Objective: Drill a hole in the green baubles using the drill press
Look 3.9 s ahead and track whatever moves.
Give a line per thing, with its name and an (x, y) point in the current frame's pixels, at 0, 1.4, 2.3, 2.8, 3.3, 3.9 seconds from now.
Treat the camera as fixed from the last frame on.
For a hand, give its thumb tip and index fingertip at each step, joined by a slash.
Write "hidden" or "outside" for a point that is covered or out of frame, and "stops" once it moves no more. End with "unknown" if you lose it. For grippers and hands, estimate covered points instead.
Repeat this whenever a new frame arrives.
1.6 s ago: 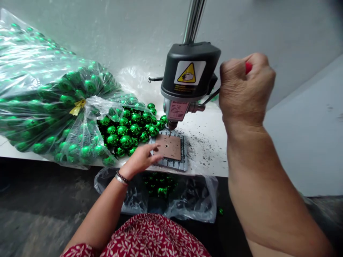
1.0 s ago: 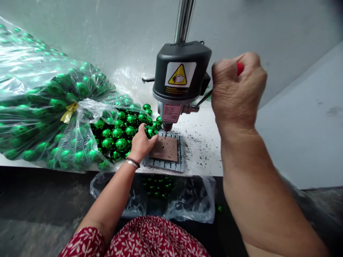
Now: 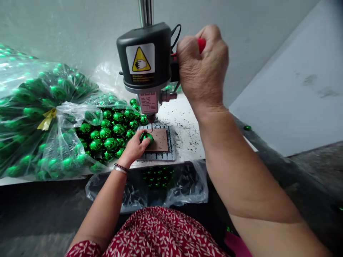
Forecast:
drill press lever with red knob: (200, 45) (202, 46) (200, 95) (196, 108) (193, 118) (202, 51)
shiny green bauble: (147, 139) (154, 136) (154, 137) (154, 137) (153, 137) (151, 146)
left hand: (149, 138)/(147, 133) (158, 140)/(153, 129) (158, 141)/(153, 129) (158, 142)/(153, 129) (158, 142)/(153, 129) (157, 153)/(152, 138)
right hand: (184, 36)/(196, 51) (185, 36)/(195, 54) (185, 88)/(189, 93) (183, 101)/(187, 103) (179, 115)/(184, 117) (184, 46)/(193, 60)

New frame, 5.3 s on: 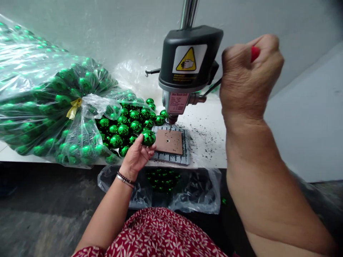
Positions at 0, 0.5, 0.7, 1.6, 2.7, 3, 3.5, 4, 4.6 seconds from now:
drill press lever with red knob: (255, 53) (254, 52) (253, 53) (250, 55) (233, 113) (227, 124) (236, 109) (250, 51) (251, 53)
shiny green bauble: (148, 138) (159, 138) (160, 137) (169, 137) (170, 137) (170, 138) (170, 138) (170, 171) hidden
left hand: (144, 133)/(150, 135) (159, 132)/(156, 129) (166, 137)/(160, 130) (173, 143)/(168, 129) (174, 145)/(169, 130) (174, 145)/(169, 131) (174, 145)/(170, 132) (172, 182)/(174, 158) (139, 164)/(140, 148)
right hand: (232, 49)/(243, 62) (232, 45)/(247, 59) (230, 45)/(244, 59) (228, 49)/(239, 61) (216, 104)/(221, 108) (213, 115)/(217, 118) (220, 100)/(224, 103) (234, 49)/(238, 63) (235, 47)/(240, 62)

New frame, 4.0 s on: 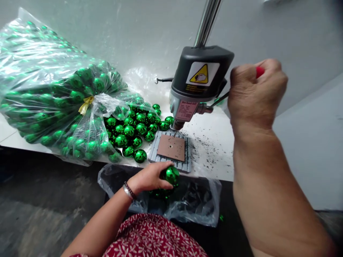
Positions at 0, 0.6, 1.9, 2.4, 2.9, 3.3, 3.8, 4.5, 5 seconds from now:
drill press lever with red knob: (259, 71) (260, 73) (262, 72) (262, 79) (248, 115) (241, 124) (233, 135) (259, 88) (260, 86)
shiny green bauble: (140, 156) (142, 157) (169, 141) (173, 142) (173, 143) (173, 143) (173, 143) (170, 146) (166, 170)
left hand: (172, 187)/(176, 163) (140, 165)/(143, 149) (174, 145)/(170, 137) (177, 148)/(172, 135) (177, 149)/(173, 136) (177, 150)/(173, 136) (177, 150)/(174, 138) (175, 152)/(173, 140) (168, 181)/(165, 160)
right hand: (245, 68)/(248, 81) (246, 66)/(250, 80) (244, 64)/(257, 76) (239, 72)/(254, 84) (232, 107)/(235, 110) (226, 117)/(231, 119) (218, 127)/(225, 128) (241, 81)/(242, 88) (246, 79)/(242, 88)

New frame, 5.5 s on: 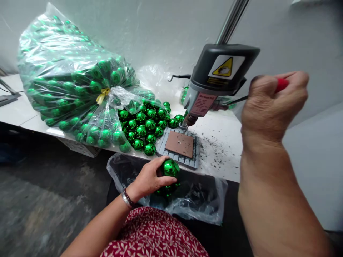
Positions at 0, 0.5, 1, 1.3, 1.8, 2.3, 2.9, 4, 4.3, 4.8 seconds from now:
drill press lever with red knob: (281, 84) (282, 84) (281, 84) (282, 84) (281, 84) (281, 84) (280, 84) (274, 106) (274, 106) (270, 111)
shiny green bauble: (170, 168) (164, 176) hidden hidden hidden hidden hidden hidden hidden hidden
shiny green bauble: (150, 149) (150, 149) (150, 149) (152, 149) (154, 143) (174, 134) (181, 135) (185, 137) stops
left hand: (175, 180)/(170, 159) (169, 188)/(165, 165) (149, 157)/(152, 143) (151, 157)/(152, 141) (150, 142)/(155, 143) (178, 135)/(174, 132) (184, 139)/(177, 129) (187, 144)/(182, 134) stops
right hand: (268, 75)/(260, 86) (268, 79)/(261, 88) (264, 76)/(260, 83) (268, 69)/(260, 84) (264, 78)/(264, 85) (264, 74)/(265, 85) (264, 75)/(266, 84) (255, 96)/(258, 103) (254, 97)/(258, 103) (251, 103)/(254, 107)

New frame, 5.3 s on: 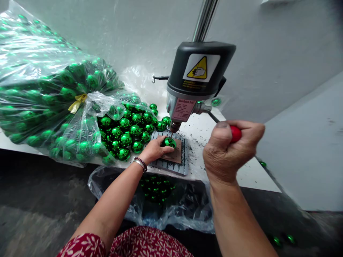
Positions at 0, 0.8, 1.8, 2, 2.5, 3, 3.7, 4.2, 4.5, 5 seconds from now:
drill press lever with red knob: (235, 133) (261, 82) (262, 82) (261, 81) (261, 81) (264, 80) (261, 81) (262, 81) (264, 82) (258, 95)
shiny green bauble: (169, 145) (163, 184) hidden hidden hidden hidden hidden hidden hidden hidden
shiny green bauble: (138, 147) (138, 147) (135, 137) (146, 145) (158, 140) (155, 144) (160, 142) (165, 141) (168, 143) (169, 143)
left hand: (173, 149)/(171, 138) (163, 183)/(163, 163) (139, 141)/(135, 131) (142, 143)/(145, 144) (158, 137)/(157, 139) (150, 137)/(161, 142) (166, 143)/(161, 136) (171, 147)/(167, 135) (174, 149)/(171, 136) (175, 150)/(171, 137)
right hand: (219, 127)/(220, 129) (248, 72)/(244, 91) (245, 72)/(239, 82) (244, 71)/(240, 84) (243, 66)/(245, 85) (259, 66)/(245, 83) (238, 72)/(253, 83) (240, 72)/(254, 83) (241, 72)/(255, 84) (241, 84)/(243, 96)

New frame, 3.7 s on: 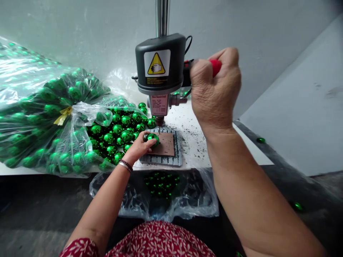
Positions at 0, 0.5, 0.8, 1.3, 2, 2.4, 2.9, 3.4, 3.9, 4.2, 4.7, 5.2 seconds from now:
drill press lever with red knob: (215, 67) (216, 67) (217, 67) (214, 81) (210, 103) (207, 110) (198, 131) (218, 59) (219, 62) (218, 62) stops
shiny green bauble: (152, 140) (157, 138) (160, 139) (161, 139) (161, 140) (161, 140) (162, 141) (159, 155) hidden hidden hidden hidden
shiny green bauble: hidden hidden hidden hidden hidden hidden (127, 150) (127, 150) (127, 150) (129, 148) (145, 141) (147, 137)
left hand: (156, 139)/(152, 134) (162, 142)/(157, 132) (165, 144)/(161, 132) (167, 145)/(162, 133) (166, 146)/(160, 132) (166, 146)/(161, 133) (166, 146)/(161, 132) (163, 165)/(160, 147) (127, 147)/(124, 138) (132, 141)/(127, 129) (147, 139)/(150, 137) (147, 132)/(147, 129)
right hand: (195, 62)/(209, 70) (197, 62)/(209, 70) (197, 61)/(210, 71) (197, 73)/(204, 83) (195, 97)/(195, 100) (193, 106)/(194, 107) (187, 123)/(190, 123) (201, 56)/(202, 67) (202, 60)/(200, 65) (203, 56)/(200, 67) (199, 57)/(201, 68) (196, 57)/(206, 67)

